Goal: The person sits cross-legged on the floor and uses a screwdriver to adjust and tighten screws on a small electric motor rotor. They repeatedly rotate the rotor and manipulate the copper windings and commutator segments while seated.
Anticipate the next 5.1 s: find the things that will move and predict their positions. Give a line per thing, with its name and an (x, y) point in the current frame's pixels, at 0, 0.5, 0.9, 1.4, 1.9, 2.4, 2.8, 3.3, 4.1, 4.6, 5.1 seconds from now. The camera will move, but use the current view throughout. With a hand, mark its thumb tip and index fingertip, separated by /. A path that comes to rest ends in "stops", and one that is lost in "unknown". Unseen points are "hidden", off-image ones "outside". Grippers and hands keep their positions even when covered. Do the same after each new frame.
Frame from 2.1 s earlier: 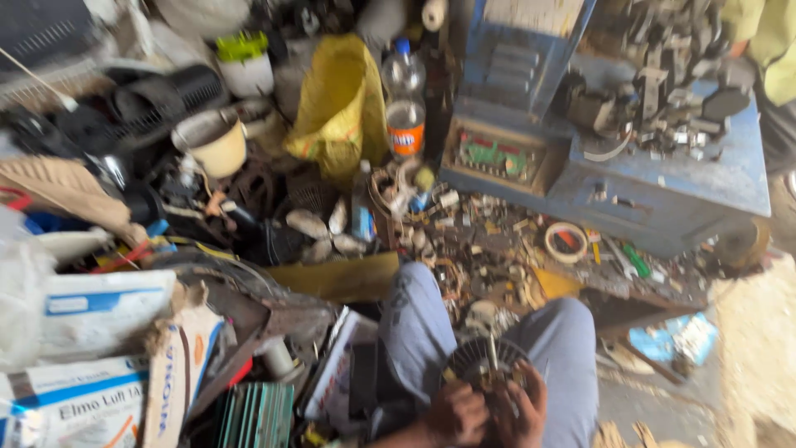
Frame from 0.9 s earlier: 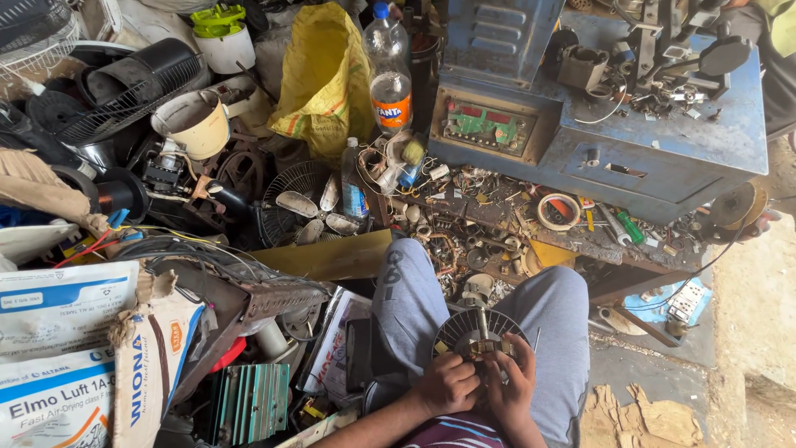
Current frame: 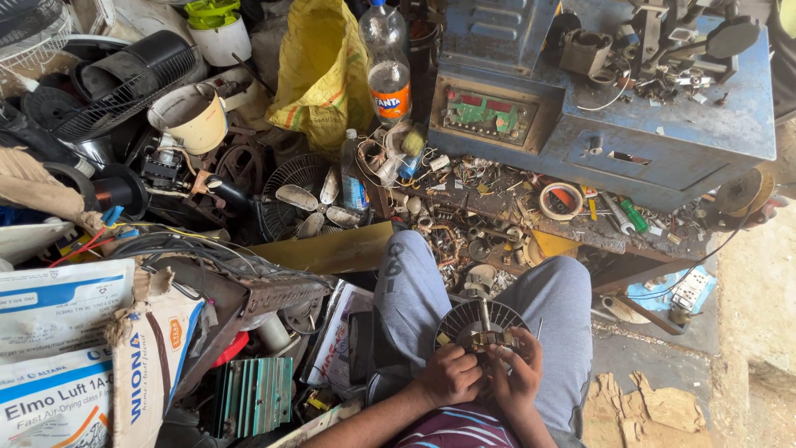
copper-wound motor rotor with shaft: (489, 339) (498, 329) (494, 311) (494, 311) (491, 312) (496, 303) (496, 305) (498, 308) (495, 308) (495, 307) (488, 313)
left hand: (482, 377)/(477, 374) (485, 368)/(474, 365) (487, 330)/(484, 329) (501, 288)/(492, 278) (480, 282)/(471, 277) (477, 312)/(475, 308) (477, 332)/(472, 329) (486, 327)/(485, 325) (477, 328)/(472, 330) (479, 340)/(472, 347) (495, 277)/(486, 272)
right hand: (492, 352)/(493, 345) (491, 358)/(483, 337) (489, 345)/(493, 335) (496, 330)/(494, 334) (521, 278)/(495, 291) (521, 304)/(521, 293) (507, 326)/(508, 312) (491, 337)/(493, 329) (516, 285)/(500, 289) (483, 354)/(480, 326) (505, 321)/(507, 322)

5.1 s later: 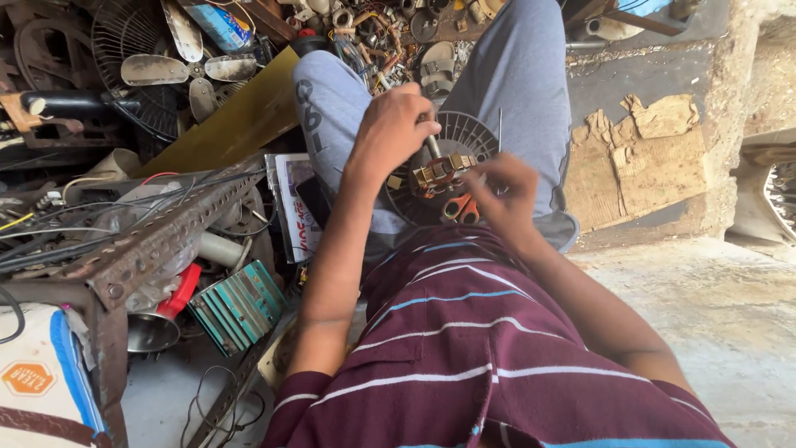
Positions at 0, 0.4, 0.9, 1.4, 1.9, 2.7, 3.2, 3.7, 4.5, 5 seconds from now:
copper-wound motor rotor with shaft: (444, 169) (448, 164) (462, 166) (446, 173) (449, 161) (444, 166) (448, 162) (460, 161) (447, 165) (462, 161)
left hand: (438, 121)/(426, 119) (430, 192)/(426, 186) (446, 155)/(443, 163) (419, 143)/(411, 144) (442, 201)/(437, 206) (440, 128)/(431, 127) (441, 220)/(436, 216) (445, 188)/(438, 198) (442, 215)/(433, 212) (446, 177)/(442, 180)
right hand: (465, 173)/(469, 172) (456, 125)/(448, 147) (455, 197)/(458, 189) (456, 126)/(451, 153) (457, 211)/(453, 198) (469, 154)/(462, 144) (457, 172)/(453, 170) (456, 199)/(452, 186) (457, 130)/(451, 135) (458, 185)/(461, 179)

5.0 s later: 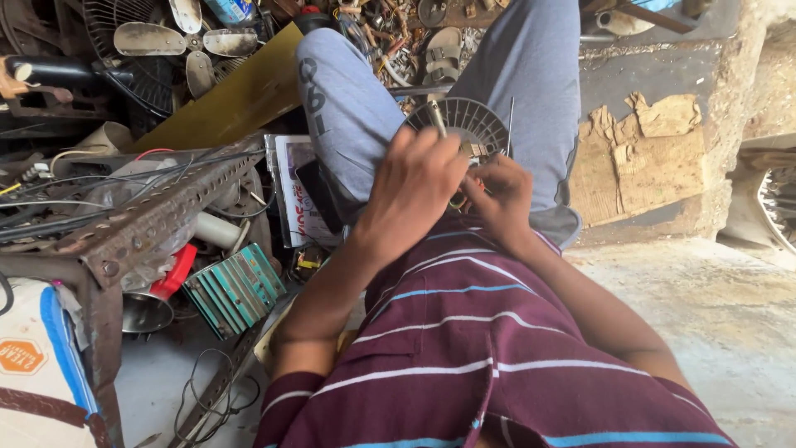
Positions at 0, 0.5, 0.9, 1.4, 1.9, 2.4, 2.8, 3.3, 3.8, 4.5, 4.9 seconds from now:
copper-wound motor rotor with shaft: (468, 154) (447, 164) (453, 155) (450, 163) (458, 153) (447, 161) (456, 157) (452, 163) (450, 152) (453, 141) (448, 157)
left hand: (452, 170)/(448, 174) (420, 142)/(408, 146) (441, 201)/(439, 209) (435, 112)/(423, 113) (446, 216)/(441, 221) (440, 111)/(425, 113) (445, 207)/(434, 207) (450, 205)/(443, 212) (446, 97)/(440, 97) (439, 198)/(438, 205) (449, 101)/(441, 110)
right hand: (462, 180)/(465, 174) (458, 118)/(447, 139) (460, 199)/(451, 185) (472, 147)/(465, 142) (465, 190)/(459, 179) (472, 149)/(473, 147) (465, 130)/(453, 135) (462, 214)/(450, 195) (469, 155)/(474, 148) (460, 189)/(445, 170) (457, 176)/(461, 171)

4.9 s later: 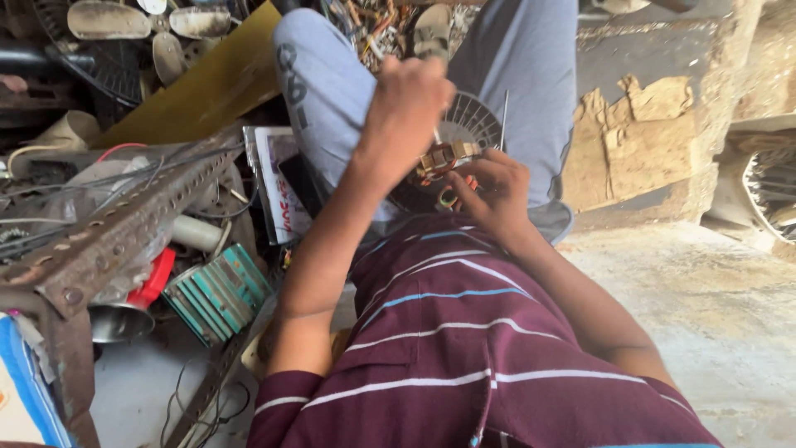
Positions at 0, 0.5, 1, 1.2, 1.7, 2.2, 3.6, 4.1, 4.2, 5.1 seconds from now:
copper-wound motor rotor with shaft: (448, 157) (447, 154) (465, 182) (450, 169) (448, 168) (467, 164) (451, 150) (449, 146) (450, 147) (444, 152)
left hand: (452, 96)/(443, 106) (433, 200)/(431, 200) (455, 172)/(450, 178) (443, 124)/(434, 121) (434, 218)/(431, 212) (455, 155)/(452, 158) (454, 174)/(431, 159) (455, 171)/(446, 162) (455, 171)/(446, 162) (452, 169)/(430, 144)
right hand: (456, 176)/(461, 171) (457, 114)/(449, 125) (459, 202)/(458, 204) (473, 178)/(475, 183) (471, 130)/(465, 119) (456, 186)/(461, 184) (446, 133)/(448, 132) (440, 134)/(445, 131) (439, 138)/(434, 133) (441, 119)/(435, 121)

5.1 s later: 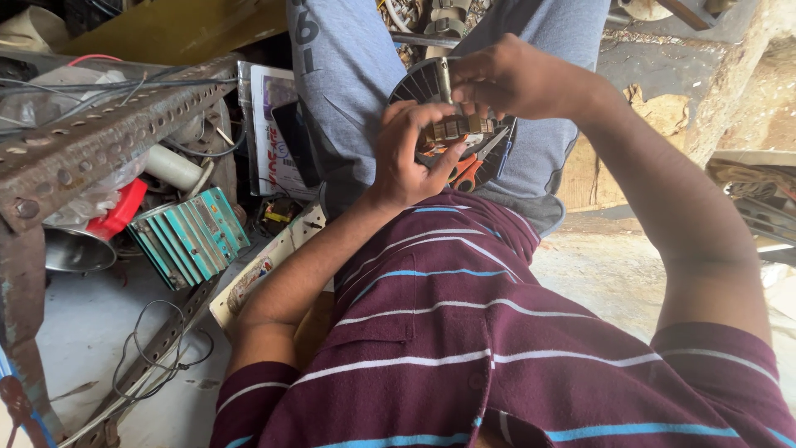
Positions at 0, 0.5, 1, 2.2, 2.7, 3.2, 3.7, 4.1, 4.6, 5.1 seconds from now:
blue-handled screwdriver: (507, 149) (507, 149) (507, 149) (519, 152) (584, 166) (573, 161) (570, 160) (565, 164) (570, 151) (581, 135)
left hand: (463, 146)/(445, 115) (483, 131)/(463, 97) (482, 129)/(461, 93) (480, 147)/(465, 90) (486, 139)/(471, 92) (485, 137)/(472, 92) stops
right hand: (461, 89)/(453, 91) (472, 96)/(479, 93) (500, 116)/(501, 117) (528, 171)/(505, 161) (595, 173)/(601, 161) (574, 165)/(584, 147) (575, 166)/(581, 151) (563, 163)/(573, 154) (565, 148)/(578, 142) (573, 129)/(582, 123)

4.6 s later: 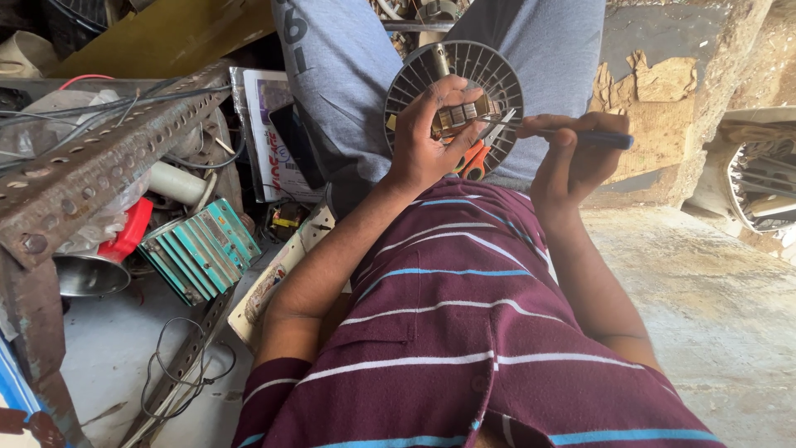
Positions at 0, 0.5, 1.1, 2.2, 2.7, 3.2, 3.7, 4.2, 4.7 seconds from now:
copper-wound motor rotor with shaft: (460, 115) (461, 116) (461, 112) (471, 104) (482, 102) (482, 102) (479, 105) (470, 108) (467, 109)
blue-handled screwdriver: (572, 134) (582, 117) (566, 138) (535, 106) (538, 108) (538, 108) (602, 110) (515, 158) (515, 158)
left hand: (482, 121)/(465, 81) (482, 121)/(465, 81) (482, 121)/(464, 81) (479, 117)/(470, 74) (484, 123)/(473, 116) (481, 123)/(477, 113) (482, 128)/(479, 115) (475, 130)/(472, 122) (471, 130)/(475, 124)
right hand: (566, 131)/(579, 124) (574, 111)/(582, 104) (533, 123)/(536, 124) (552, 104)/(544, 99) (549, 111)/(544, 101) (551, 112)/(546, 100) (588, 93)/(591, 96) (513, 86)/(506, 74) (485, 92)/(494, 88)

